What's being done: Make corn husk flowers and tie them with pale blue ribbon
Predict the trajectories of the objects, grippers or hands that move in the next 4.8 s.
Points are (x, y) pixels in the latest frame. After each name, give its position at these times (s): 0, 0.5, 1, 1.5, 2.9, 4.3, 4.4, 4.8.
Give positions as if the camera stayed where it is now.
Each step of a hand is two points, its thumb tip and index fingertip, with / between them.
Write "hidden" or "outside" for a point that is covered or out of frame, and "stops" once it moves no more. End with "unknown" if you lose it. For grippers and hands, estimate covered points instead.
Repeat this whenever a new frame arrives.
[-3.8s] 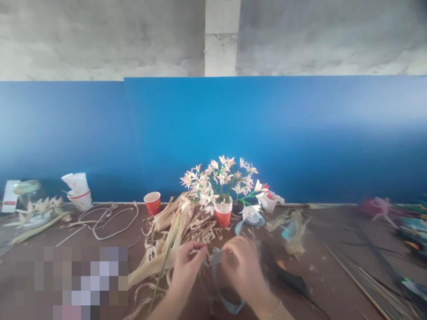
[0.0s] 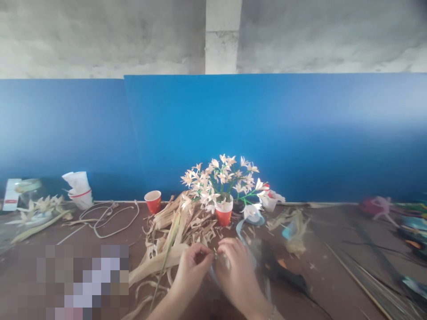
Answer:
pale blue ribbon: (215, 278) (214, 276) (220, 283) (216, 288) (227, 297) (217, 285) stops
small corn husk flower on a stem: (222, 259) (222, 257) (222, 257) (223, 259) (224, 271) (215, 256) (222, 259) (221, 257)
left hand: (214, 254)/(212, 261) (212, 249)/(208, 257) (214, 251)/(212, 255) (216, 254)/(208, 260) (220, 263)/(215, 268) (214, 249)/(210, 257) (214, 250)/(210, 258) (216, 255)/(214, 255)
right hand: (220, 259)/(219, 256) (221, 258)/(219, 252) (221, 256)/(219, 259) (222, 256)/(220, 262) (219, 266)/(218, 279) (222, 253)/(219, 246) (222, 261)/(217, 253) (220, 258)/(218, 261)

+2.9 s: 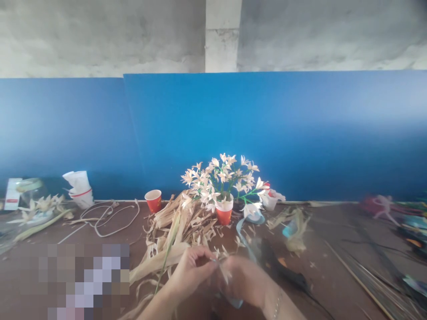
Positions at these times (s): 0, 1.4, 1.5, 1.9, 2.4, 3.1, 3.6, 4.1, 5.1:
pale blue ribbon: (227, 295) (217, 284) (217, 282) (220, 284) (218, 284) (223, 293) (212, 275) (215, 280) (224, 282)
small corn husk flower on a stem: (224, 269) (215, 255) (222, 258) (222, 255) (222, 255) (217, 256) (219, 255) (220, 255) (217, 254)
left hand: (220, 261)/(216, 266) (214, 247)/(210, 256) (214, 249)/(210, 257) (216, 254)/(214, 254) (214, 252)/(212, 260) (216, 258)/(214, 261) (210, 244)/(207, 254) (211, 246)/(207, 256) (213, 251)/(212, 254)
right hand: (220, 264)/(218, 277) (222, 252)/(219, 245) (222, 259)/(217, 252) (221, 257)/(218, 260) (221, 260)/(217, 253) (219, 265)/(217, 274) (221, 263)/(217, 250) (220, 258)/(217, 250) (220, 255)/(219, 259)

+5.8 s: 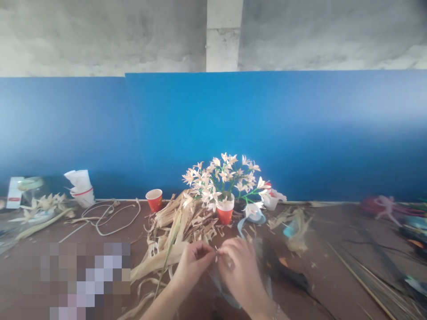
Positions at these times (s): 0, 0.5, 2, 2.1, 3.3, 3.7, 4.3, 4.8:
small corn husk flower on a stem: (221, 255) (220, 254) (218, 255) (219, 257) (229, 275) (222, 258) (219, 255) (225, 271)
left hand: (217, 251)/(214, 257) (217, 252)/(213, 258) (216, 254)/(215, 257) (216, 255)/(215, 259) (218, 260)/(216, 262) (213, 252)/(210, 259) (217, 253)/(213, 257) (216, 256)/(213, 260)
right hand: (224, 257)/(220, 259) (224, 254)/(221, 259) (220, 262)/(219, 267) (221, 263)/(219, 270) (223, 269)/(222, 276) (219, 260)/(218, 256) (223, 253)/(220, 259) (219, 261)/(217, 266)

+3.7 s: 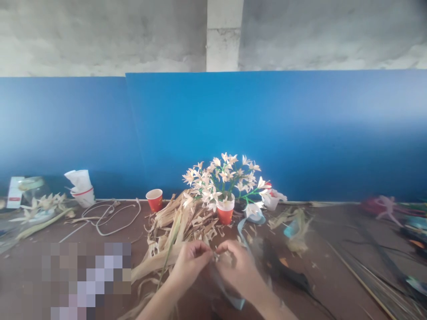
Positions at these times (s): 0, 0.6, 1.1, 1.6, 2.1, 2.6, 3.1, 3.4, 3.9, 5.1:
pale blue ribbon: (222, 286) (221, 285) (225, 289) (220, 283) (220, 278) (228, 284) (219, 279) (217, 265) (224, 279) (217, 256)
small corn husk flower on a stem: (223, 258) (219, 255) (226, 271) (220, 256) stops
right hand: (220, 260)/(218, 256) (224, 253)/(221, 259) (219, 261)/(217, 266) (222, 257)/(220, 262) (224, 254)/(223, 262) (219, 259)/(220, 265) (223, 256)/(221, 260) (224, 252)/(225, 262) (220, 256)/(220, 262) (224, 252)/(220, 257)

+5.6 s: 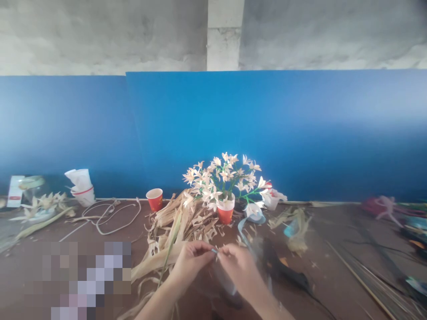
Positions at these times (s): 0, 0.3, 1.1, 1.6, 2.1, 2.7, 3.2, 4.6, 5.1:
pale blue ribbon: (223, 276) (225, 284) (218, 271) (223, 281) (223, 284) (219, 274) (226, 282) (216, 252) (214, 251)
left hand: (217, 251)/(216, 253) (218, 254)/(215, 261) (216, 252)/(211, 258) (216, 254)/(212, 256) (216, 254)/(212, 262) (216, 253)/(211, 257) (216, 255)/(212, 260) (215, 248)/(213, 255) (215, 247)/(214, 255)
right hand: (221, 253)/(219, 263) (219, 258)/(217, 267) (226, 253)/(226, 264) (219, 259)/(220, 266) (219, 265)/(219, 266) (224, 253)/(222, 263) (219, 262)/(217, 269) (221, 253)/(217, 257) (220, 255)/(213, 260)

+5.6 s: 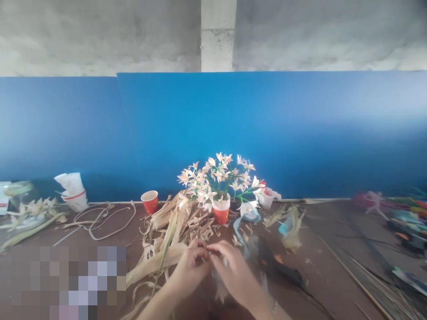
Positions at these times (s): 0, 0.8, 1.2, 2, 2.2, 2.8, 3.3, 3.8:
pale blue ribbon: (208, 253) (216, 260) (212, 253) (213, 251) (214, 255) (213, 255) (213, 256) (212, 251)
small corn husk flower on a stem: (220, 288) (212, 289) (206, 275) (211, 258) (212, 256) (212, 255) (210, 252) (210, 252)
left hand: (217, 261)/(213, 272) (218, 267)/(217, 269) (214, 258)/(212, 255) (209, 256)/(213, 258) (210, 255)/(213, 259) (211, 258)/(214, 264) (208, 255)/(210, 260) (205, 255)/(210, 257)
right hand: (213, 256)/(207, 251) (217, 246)/(217, 247) (213, 256)/(211, 250) (213, 254)/(213, 257) (215, 251)/(213, 256) (214, 248)/(216, 259) (212, 249)/(213, 258) (211, 252)/(211, 256)

